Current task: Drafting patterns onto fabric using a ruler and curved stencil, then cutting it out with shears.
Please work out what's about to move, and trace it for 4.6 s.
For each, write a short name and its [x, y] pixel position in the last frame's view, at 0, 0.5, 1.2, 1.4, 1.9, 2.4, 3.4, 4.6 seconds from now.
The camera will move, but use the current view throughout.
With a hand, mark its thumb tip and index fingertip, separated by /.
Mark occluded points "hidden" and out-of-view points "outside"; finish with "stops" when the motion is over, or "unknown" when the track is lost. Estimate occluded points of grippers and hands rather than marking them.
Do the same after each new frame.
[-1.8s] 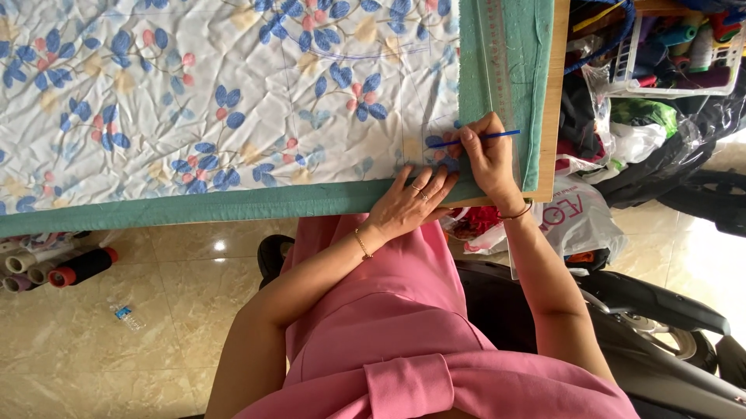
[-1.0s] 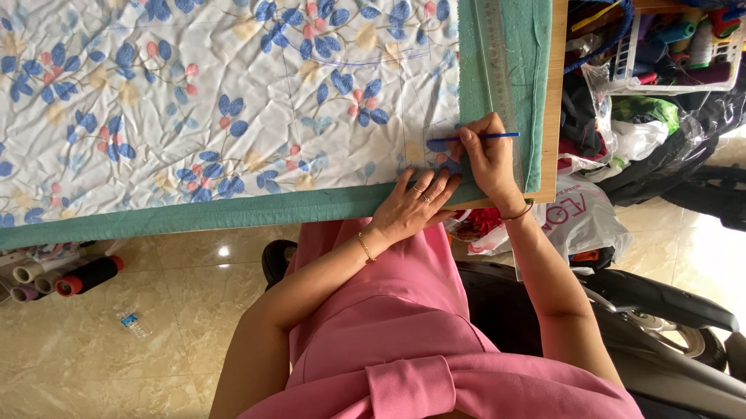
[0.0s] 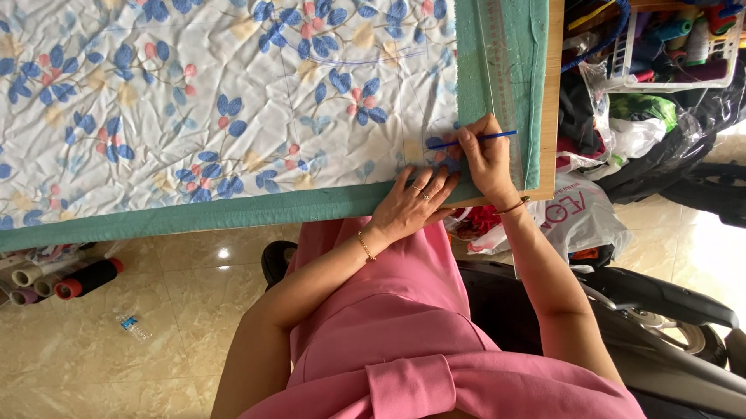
blue pen: [473, 140] [471, 139] [482, 129] [484, 129] [474, 137] [478, 131] [471, 141] [493, 132]
right hand: [464, 129]/[469, 135] [465, 129]/[468, 135] [474, 121]/[475, 126] [476, 120]/[477, 125] [468, 127]/[470, 132] [473, 123]/[474, 126] [463, 132]/[467, 137] [488, 122]/[489, 125]

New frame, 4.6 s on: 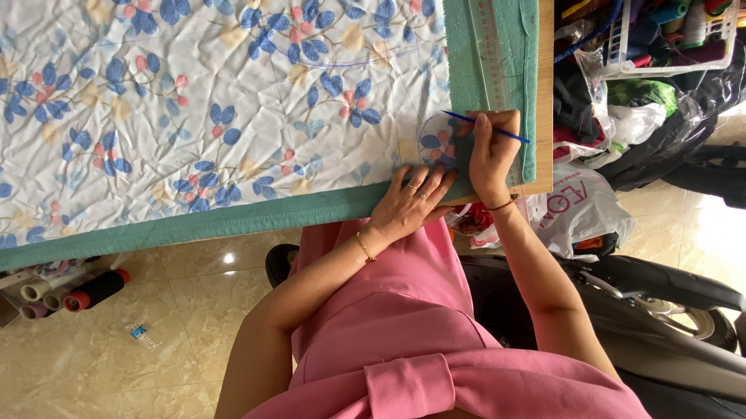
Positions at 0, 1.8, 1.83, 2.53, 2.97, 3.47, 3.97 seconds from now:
blue pen: [486, 127] hidden hidden outside outside outside outside
clear plastic ruler with red markings: [493, 97] [460, 103] [458, 100] outside outside outside outside
left hand: [450, 207]/[450, 172] outside/[113, 414] outside [185, 194]/[170, 178] [178, 185]/[171, 173] [170, 179]/[161, 166] [169, 174]/[162, 161]
right hand: [481, 116]/[482, 120] [459, 152]/[472, 148] [459, 152]/[472, 148] outside outside outside outside

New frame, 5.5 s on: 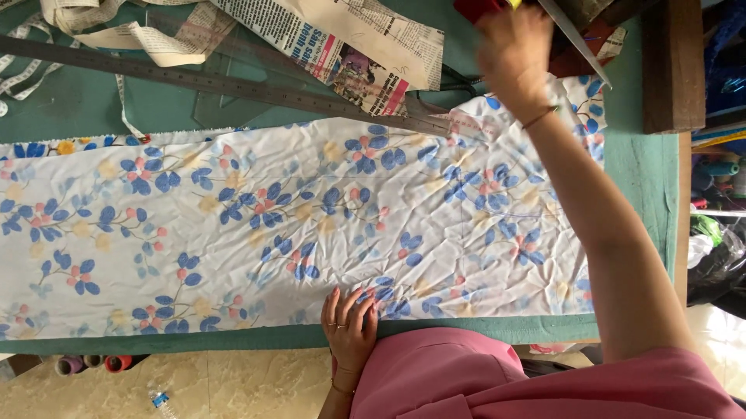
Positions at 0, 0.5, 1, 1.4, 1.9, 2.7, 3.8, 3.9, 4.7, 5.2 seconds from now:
large black tailor's shears: [464, 85] [485, 80] [638, 211] [604, 389] [534, 405] [532, 380] [530, 377] [526, 375] [521, 370] [516, 362]
left hand: [373, 305]/[370, 297] [375, 308]/[370, 298] [434, 326]/[432, 311] [527, 371]/[544, 349] [518, 370]/[543, 340] [522, 370]/[539, 330] [528, 371]/[540, 328] [528, 369]/[540, 327] [534, 371]/[545, 325] [539, 371]/[550, 327]
right hand: [486, 49]/[488, 28] [502, 82]/[502, 66] [677, 286]/[697, 286] outside/[609, 406] outside outside/[558, 394] outside/[557, 388] [544, 418]/[547, 385] [540, 410]/[545, 383] [538, 402]/[540, 376]

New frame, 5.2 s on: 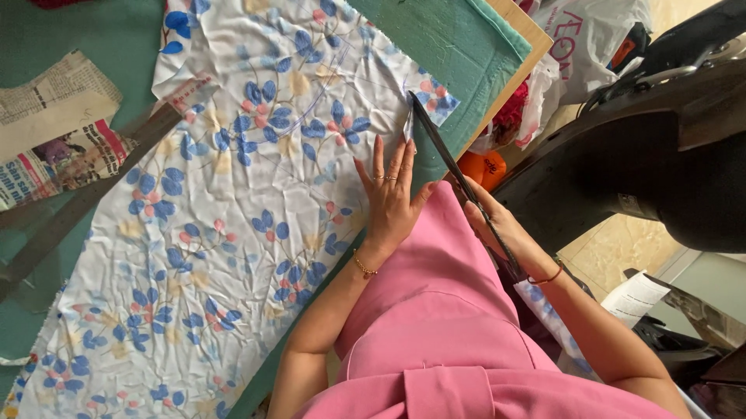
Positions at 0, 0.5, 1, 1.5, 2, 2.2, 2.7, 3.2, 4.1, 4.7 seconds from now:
large black tailor's shears: [458, 177] [450, 178] [442, 178] [435, 172] [432, 170] [437, 170] [505, 140] [512, 114] [518, 103] [506, 100]
left hand: [436, 184]/[410, 141] [433, 184]/[409, 141] [430, 183]/[409, 142] [429, 184]/[406, 142] [430, 187]/[409, 143] [433, 187]/[413, 142] [457, 159]/[435, 119] [472, 150]/[441, 109] [481, 152]/[450, 109] [483, 152]/[453, 108]
right hand: [462, 205]/[461, 177] [452, 204]/[450, 179] [443, 203]/[438, 181] [436, 194]/[424, 177] [432, 187]/[421, 174] [443, 188]/[428, 180] [525, 165]/[502, 142] [538, 140]/[519, 133] [544, 122]/[528, 123] [529, 117]/[520, 124]

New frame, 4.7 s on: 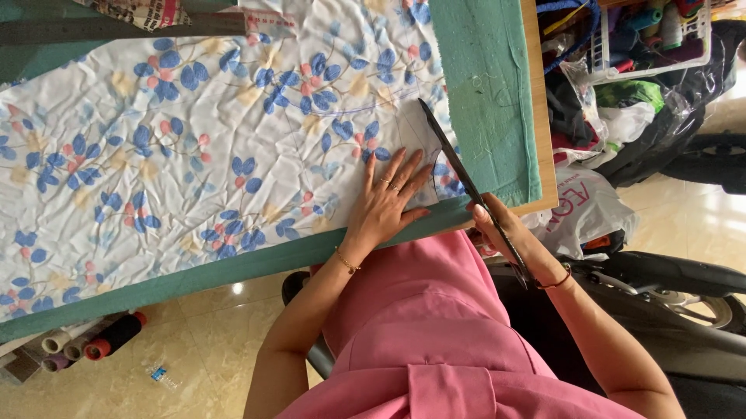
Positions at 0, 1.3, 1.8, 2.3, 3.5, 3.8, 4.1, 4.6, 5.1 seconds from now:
large black tailor's shears: [469, 186] [460, 163] [499, 127] [513, 30] [500, 6] stops
left hand: [431, 213]/[430, 166] [433, 203]/[429, 157] [457, 186]/[438, 134] [479, 123]/[438, 83] [492, 114]/[454, 71] stops
right hand: [476, 208]/[468, 211] [466, 181]/[458, 189] [522, 145]/[498, 151] [550, 26]/[539, 41] outside/[501, 26] [528, 1]/[501, 27] outside/[501, 26] outside/[503, 27] outside/[503, 25]

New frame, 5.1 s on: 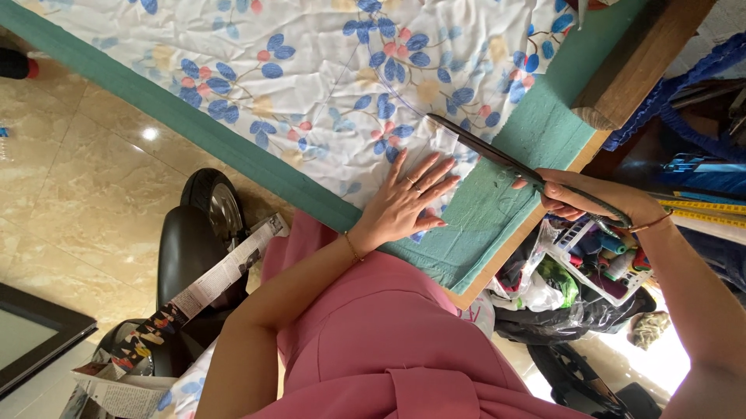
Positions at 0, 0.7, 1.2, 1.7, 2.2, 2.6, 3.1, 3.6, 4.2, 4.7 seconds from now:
large black tailor's shears: [525, 173] [508, 166] [500, 161] [497, 162] [482, 158] [477, 163] [462, 163] [455, 169] [458, 184] [444, 183]
left hand: [446, 227]/[458, 175] [445, 228]/[459, 175] [446, 229]/[461, 175] [446, 229]/[462, 176] [445, 228]/[460, 175] [443, 229]/[458, 178] [437, 230]/[450, 181] [431, 243]/[449, 190] [418, 261]/[453, 212] [411, 262]/[447, 218]
right hand: [545, 187]/[515, 187] [523, 185]/[505, 187] [511, 186]/[496, 187] [505, 186]/[498, 189] [488, 181]/[478, 183] [482, 184]/[474, 188] [465, 186]/[458, 189] [454, 190]/[459, 201] [453, 207]/[457, 209] [438, 206]/[441, 207]

